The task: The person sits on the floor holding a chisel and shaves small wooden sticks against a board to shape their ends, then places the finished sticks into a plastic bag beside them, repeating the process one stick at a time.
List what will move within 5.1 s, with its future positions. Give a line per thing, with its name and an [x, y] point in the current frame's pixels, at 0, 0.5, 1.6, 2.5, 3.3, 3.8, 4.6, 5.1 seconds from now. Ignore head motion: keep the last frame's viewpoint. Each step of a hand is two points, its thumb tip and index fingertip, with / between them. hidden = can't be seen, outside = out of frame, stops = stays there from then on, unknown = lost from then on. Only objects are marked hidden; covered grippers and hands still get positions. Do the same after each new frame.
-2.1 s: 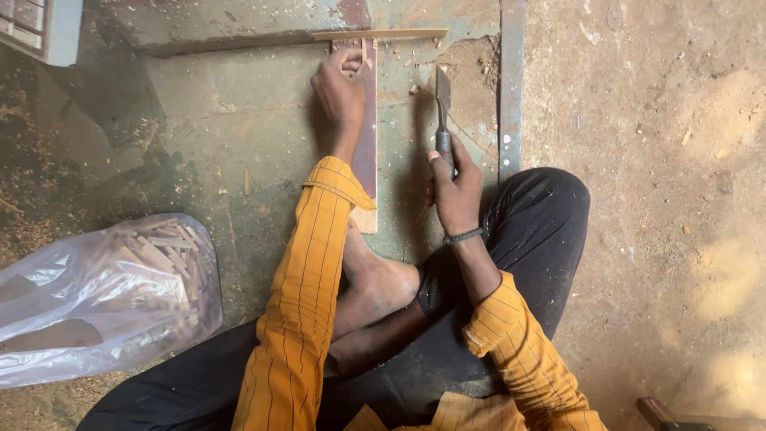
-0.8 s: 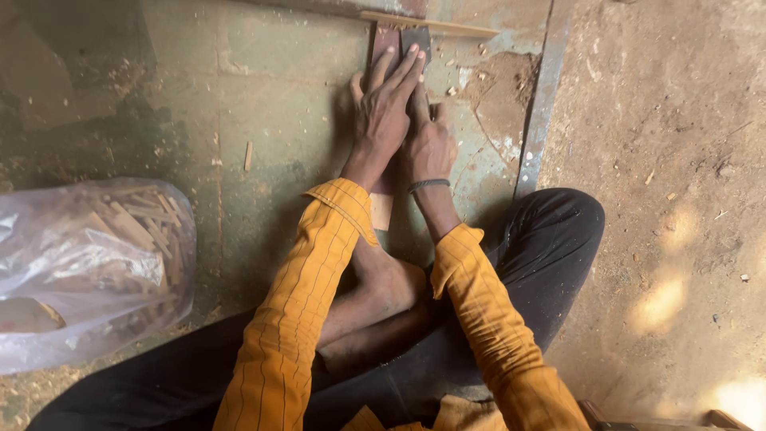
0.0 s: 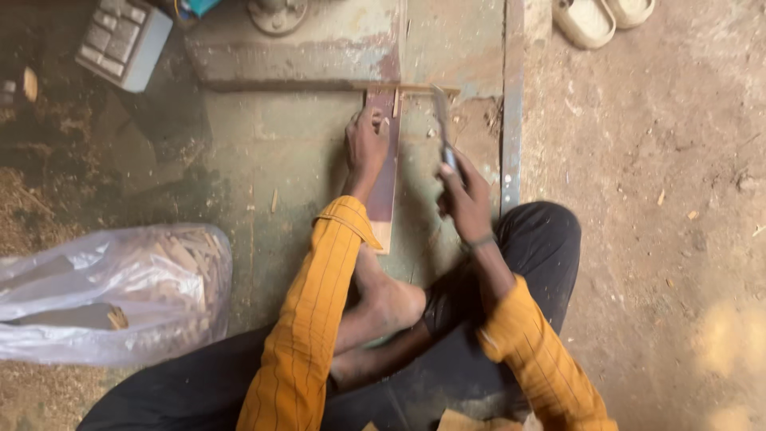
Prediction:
wide metal chisel with grey handle: [445, 141] [470, 135] [439, 163] [451, 148] [438, 159] [471, 178] [457, 178] [465, 173]
small wooden stick: [396, 103] [402, 125] hidden hidden hidden hidden hidden hidden
small pale wooden stick: hidden hidden hidden hidden [145, 292] hidden hidden [91, 291]
left hand: [385, 111]/[382, 100] [402, 122]/[404, 118] [219, 173]/[223, 168] [118, 235]/[108, 234] [163, 284]/[141, 260] [105, 287]/[99, 280] [128, 267]/[133, 265] [107, 259]/[69, 265]
right hand: [446, 165]/[447, 143] [442, 165]/[448, 175] [416, 172]/[425, 183] [426, 160]/[428, 167] [418, 180]/[421, 185] [449, 182]/[450, 189] [437, 189]/[436, 197] [443, 193]/[443, 197]

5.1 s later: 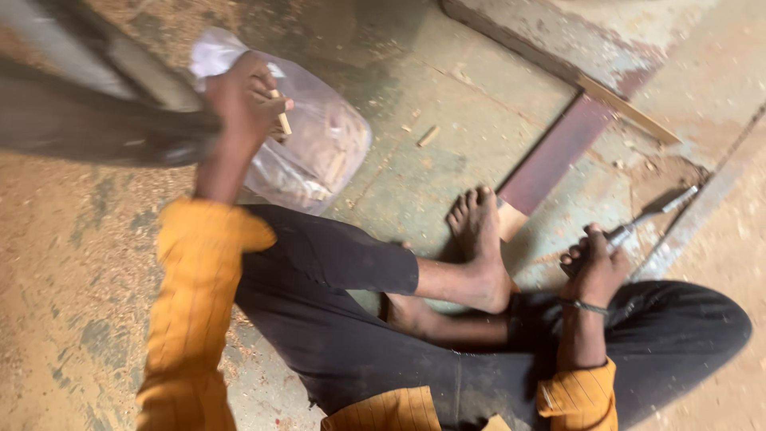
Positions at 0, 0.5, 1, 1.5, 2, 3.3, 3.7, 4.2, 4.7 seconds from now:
wide metal chisel with grey handle: [634, 225] [620, 233] [610, 241] [597, 241] [606, 230] [602, 196] [587, 180] [589, 174] [583, 173]
small pale wooden stick: [280, 113] [523, 142] [612, 113] [613, 115] [614, 117] [619, 112] stops
left hand: [297, 96]/[273, 80] [514, 139]/[515, 125] [581, 119]/[582, 111] [586, 123]/[587, 119] [582, 117]/[581, 111] [589, 124]/[585, 120] [558, 184]/[586, 160] [551, 186]/[589, 153] [553, 186]/[586, 152]
right hand: [595, 229]/[590, 232] [586, 233]/[576, 238] [574, 245]/[563, 248] [567, 245]/[558, 247] [574, 240]/[575, 230] [581, 219]/[613, 199] [572, 205]/[598, 178] [574, 196]/[600, 170] [569, 197]/[591, 173]

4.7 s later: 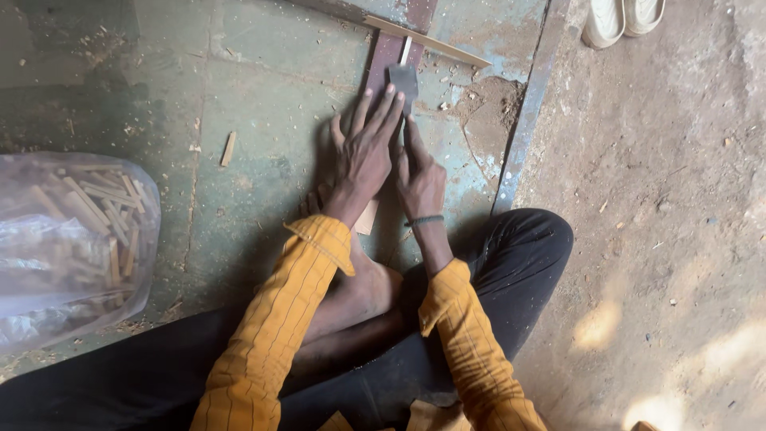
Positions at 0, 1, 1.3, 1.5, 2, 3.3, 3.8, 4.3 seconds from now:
wide metal chisel with grey handle: [406, 117] [405, 112] [408, 95] [410, 94] [404, 125] [404, 102] [396, 117] [399, 104]
left hand: [385, 138]/[400, 93] [385, 137]/[402, 87] [387, 118]/[408, 62] [378, 111]/[408, 60] [383, 140]/[398, 94] [381, 124]/[400, 69] [379, 146]/[401, 94] [388, 127]/[410, 73]
right hand: [402, 149]/[413, 115] [399, 143]/[412, 110] [399, 123]/[412, 86] [400, 118]/[417, 83] [397, 152]/[410, 119] [392, 132]/[411, 99] [388, 148]/[401, 111] [392, 132]/[405, 98]

